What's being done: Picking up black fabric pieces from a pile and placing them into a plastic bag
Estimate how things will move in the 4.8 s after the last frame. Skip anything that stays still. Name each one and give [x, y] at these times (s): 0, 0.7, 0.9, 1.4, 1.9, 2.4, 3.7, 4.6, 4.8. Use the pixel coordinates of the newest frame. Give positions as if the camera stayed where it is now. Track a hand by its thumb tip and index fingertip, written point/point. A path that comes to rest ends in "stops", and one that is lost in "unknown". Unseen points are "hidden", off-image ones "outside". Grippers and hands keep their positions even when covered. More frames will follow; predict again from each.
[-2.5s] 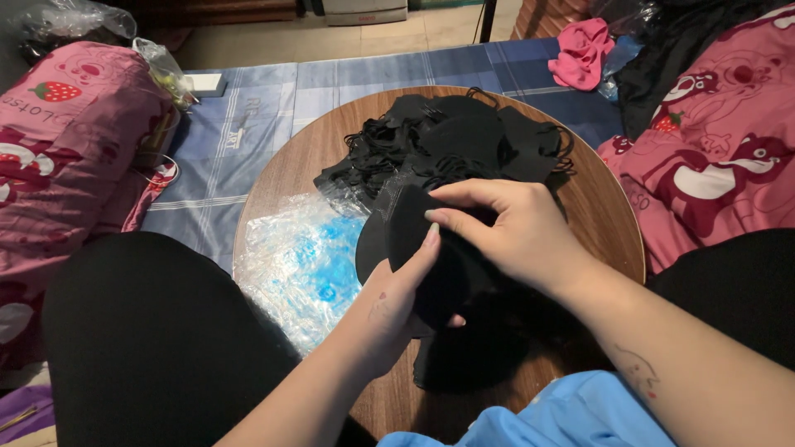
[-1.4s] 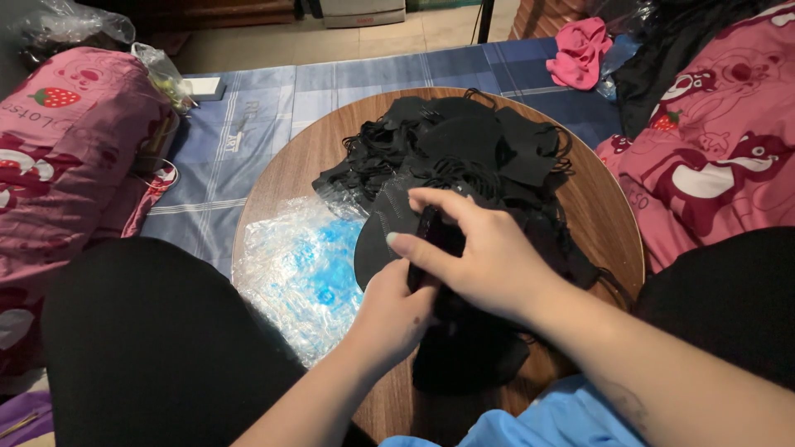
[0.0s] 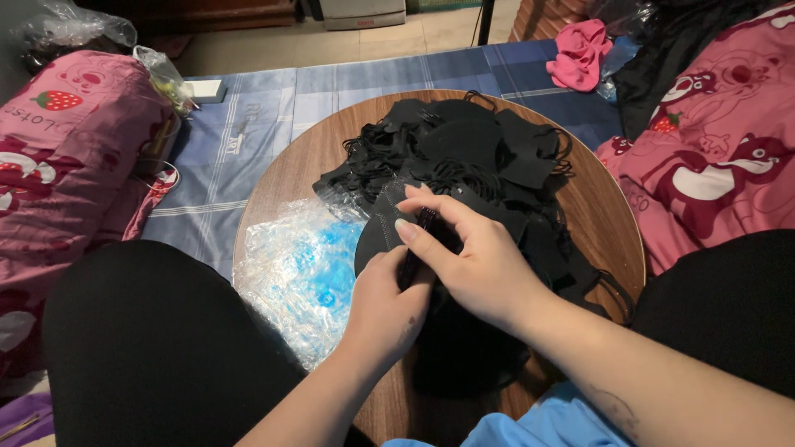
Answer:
right hand: [406, 231]/[397, 212] [403, 235]/[395, 220] [405, 231]/[398, 226] [404, 234]/[400, 211] [402, 237]/[396, 212] [401, 241]/[397, 202] [399, 241]/[394, 219] [399, 250]/[392, 218] [396, 259]/[390, 216]

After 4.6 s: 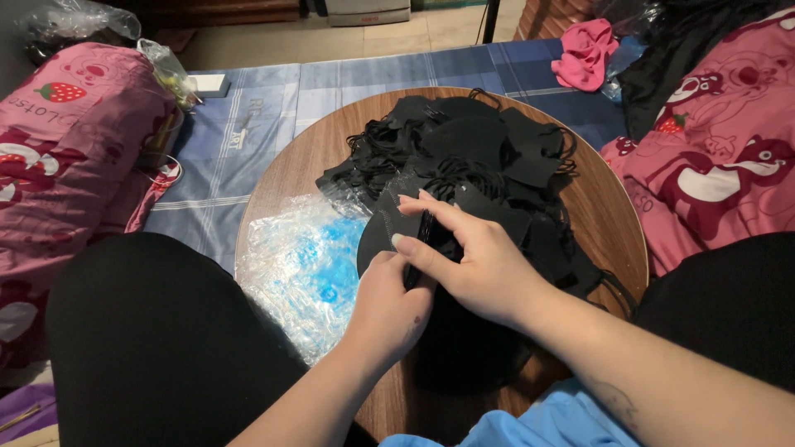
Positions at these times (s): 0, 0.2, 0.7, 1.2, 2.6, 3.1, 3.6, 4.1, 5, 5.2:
stack of black fabric masks: [425, 246] [426, 246] [427, 244] [426, 242] [426, 242] [426, 243] [358, 230] [361, 231] [401, 250] [400, 251]
black fabric mask: hidden hidden hidden hidden hidden hidden [479, 233] [477, 202] [461, 232] [457, 236]
left hand: [419, 280]/[431, 285] [424, 275]/[429, 286] [424, 271]/[430, 281] [419, 269]/[423, 287] [417, 270]/[421, 291] [416, 273]/[417, 293] [363, 201]/[381, 235] [359, 198]/[373, 230] [414, 216]/[464, 242] [414, 214]/[471, 236]
right hand: [403, 245]/[396, 214] [400, 254]/[394, 211] [401, 251]/[397, 206] [402, 247]/[403, 205] [406, 238]/[406, 197] [405, 238]/[404, 198] [489, 227]/[504, 192] [510, 204]/[510, 171] [480, 177]/[467, 167] [466, 190]/[451, 169]

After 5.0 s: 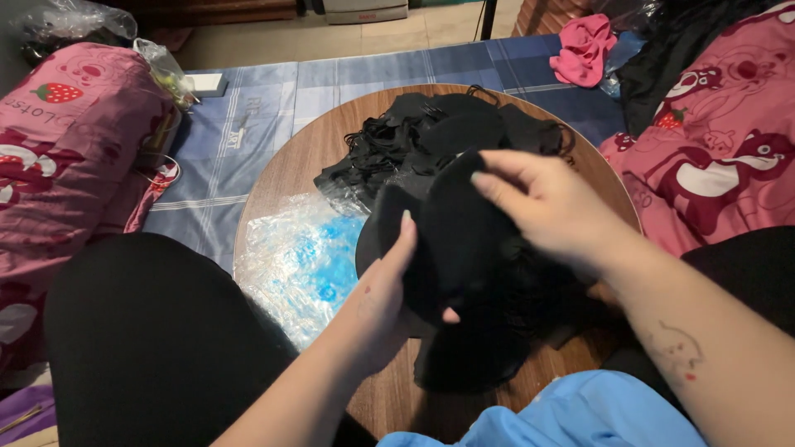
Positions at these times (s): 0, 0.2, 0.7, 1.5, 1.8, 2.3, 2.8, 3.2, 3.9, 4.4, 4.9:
stack of black fabric masks: [400, 248] [399, 249] [431, 261] [426, 257] [426, 259] [425, 266] [427, 257] [370, 226] [344, 230] [348, 229] [366, 231]
black fabric mask: [460, 230] [456, 234] [439, 257] hidden hidden hidden hidden hidden hidden hidden hidden
black fabric mask: hidden hidden hidden hidden hidden hidden hidden [467, 254] [462, 257] [463, 246] [496, 176]
left hand: [412, 214]/[463, 240] [413, 212]/[470, 233] [447, 236]/[473, 236] [441, 241]/[464, 243] [446, 240]/[461, 248] [443, 244]/[452, 292] [449, 246]/[447, 273] [373, 187]/[376, 226] [338, 202]/[349, 244] [349, 198]/[357, 243] [367, 192]/[374, 233]
right hand: [479, 174]/[465, 164] [465, 188]/[450, 166] [444, 211]/[425, 187] [433, 216]/[413, 198] [431, 219]/[414, 200] [417, 240]/[391, 214] [428, 229]/[406, 184] [470, 211]/[464, 170] [461, 235]/[473, 206] [459, 239]/[479, 208] [517, 132]/[524, 132]

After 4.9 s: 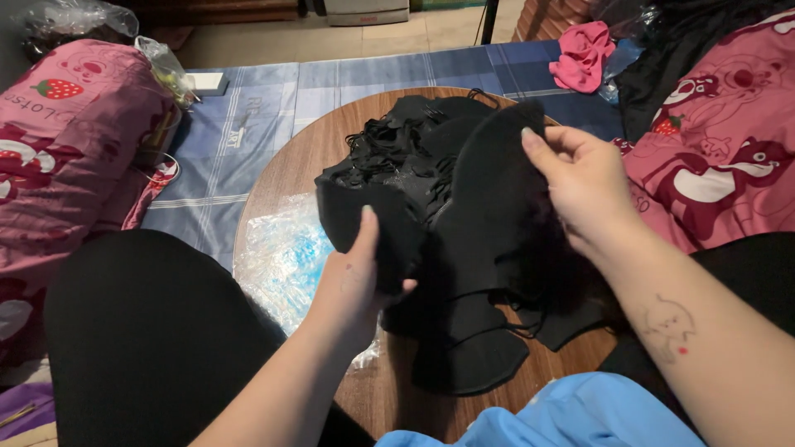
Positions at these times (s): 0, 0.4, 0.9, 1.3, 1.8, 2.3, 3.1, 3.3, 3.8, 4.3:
stack of black fabric masks: [370, 232] [395, 244] [427, 255] [428, 258] [427, 260] [424, 258] [365, 232] [360, 228] [355, 227] [394, 244]
black fabric mask: [499, 180] [449, 230] [435, 254] hidden hidden hidden hidden hidden hidden hidden
black fabric mask: hidden hidden hidden hidden hidden hidden [466, 247] [466, 247] [480, 224] [460, 231]
left hand: [373, 194]/[377, 235] [420, 217]/[424, 241] [438, 228]/[458, 240] [439, 240]/[461, 252] [447, 254]/[451, 278] [435, 258]/[435, 289] [377, 201]/[381, 234] [364, 196]/[370, 228] [364, 186]/[367, 224] [417, 207]/[422, 250]
right hand: [520, 137]/[527, 137] [460, 189]/[457, 165] [433, 218]/[425, 201] [429, 225]/[418, 196] [411, 248]/[394, 189] [406, 252]/[389, 225] [446, 255]/[466, 206] [457, 275]/[469, 203] [492, 187]/[504, 173] [475, 191]/[471, 167]

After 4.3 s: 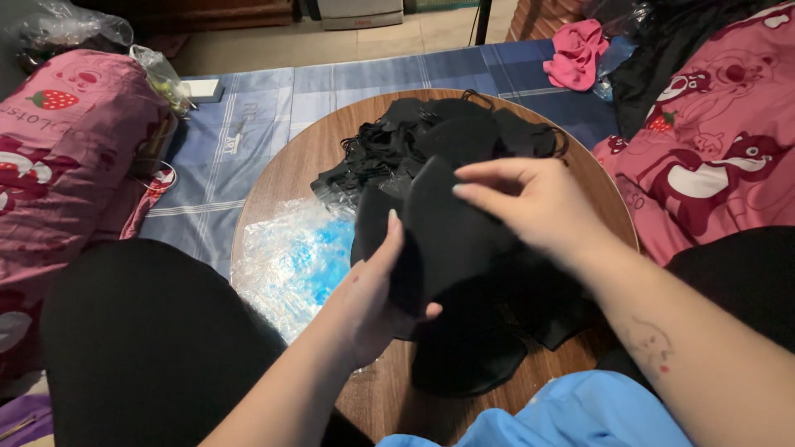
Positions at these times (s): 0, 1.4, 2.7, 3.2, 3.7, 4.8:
stack of black fabric masks: [385, 245] [426, 262] [417, 263] [379, 237] [356, 234] [355, 237]
black fabric mask: [450, 230] [436, 259] hidden hidden hidden hidden
black fabric mask: hidden hidden hidden [456, 249] [456, 249] [471, 224]
left hand: [405, 207]/[414, 250] [440, 246]/[457, 251] [423, 270]/[426, 286] [383, 180]/[387, 230] [345, 181]/[363, 222] [342, 190]/[362, 237]
right hand: [464, 190]/[460, 166] [434, 222]/[424, 208] [400, 266]/[380, 221] [453, 231]/[448, 198] [455, 267]/[458, 196] [481, 206]/[495, 197]

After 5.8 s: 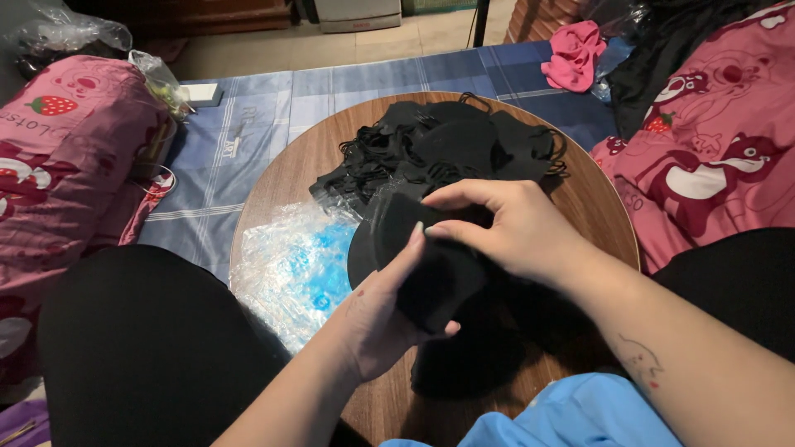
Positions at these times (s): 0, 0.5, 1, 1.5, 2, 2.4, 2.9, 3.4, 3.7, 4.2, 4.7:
stack of black fabric masks: [425, 267] [426, 265] [424, 272] [430, 265] [425, 260] [451, 256] [463, 245] stops
clear plastic bag with blue print: [302, 278] [302, 278] [302, 278] [302, 278] [302, 278] [302, 278] [302, 278] [314, 284] [313, 283] [312, 262] [310, 274]
left hand: [421, 226]/[457, 243] [436, 246]/[456, 259] [450, 275]/[456, 297] [437, 242]/[455, 272] [442, 228]/[438, 266] [434, 242]/[442, 292] [315, 249]/[279, 270] [308, 239]/[275, 250] [291, 256]/[281, 263] [264, 236]/[259, 246] [259, 237]/[258, 251]
right hand: [435, 231]/[426, 206] [436, 234]/[424, 213] [402, 264]/[385, 227] [426, 259]/[416, 184] [451, 238]/[441, 191] [442, 212]/[444, 229] [456, 200]/[458, 214] [455, 211]/[456, 223] stops

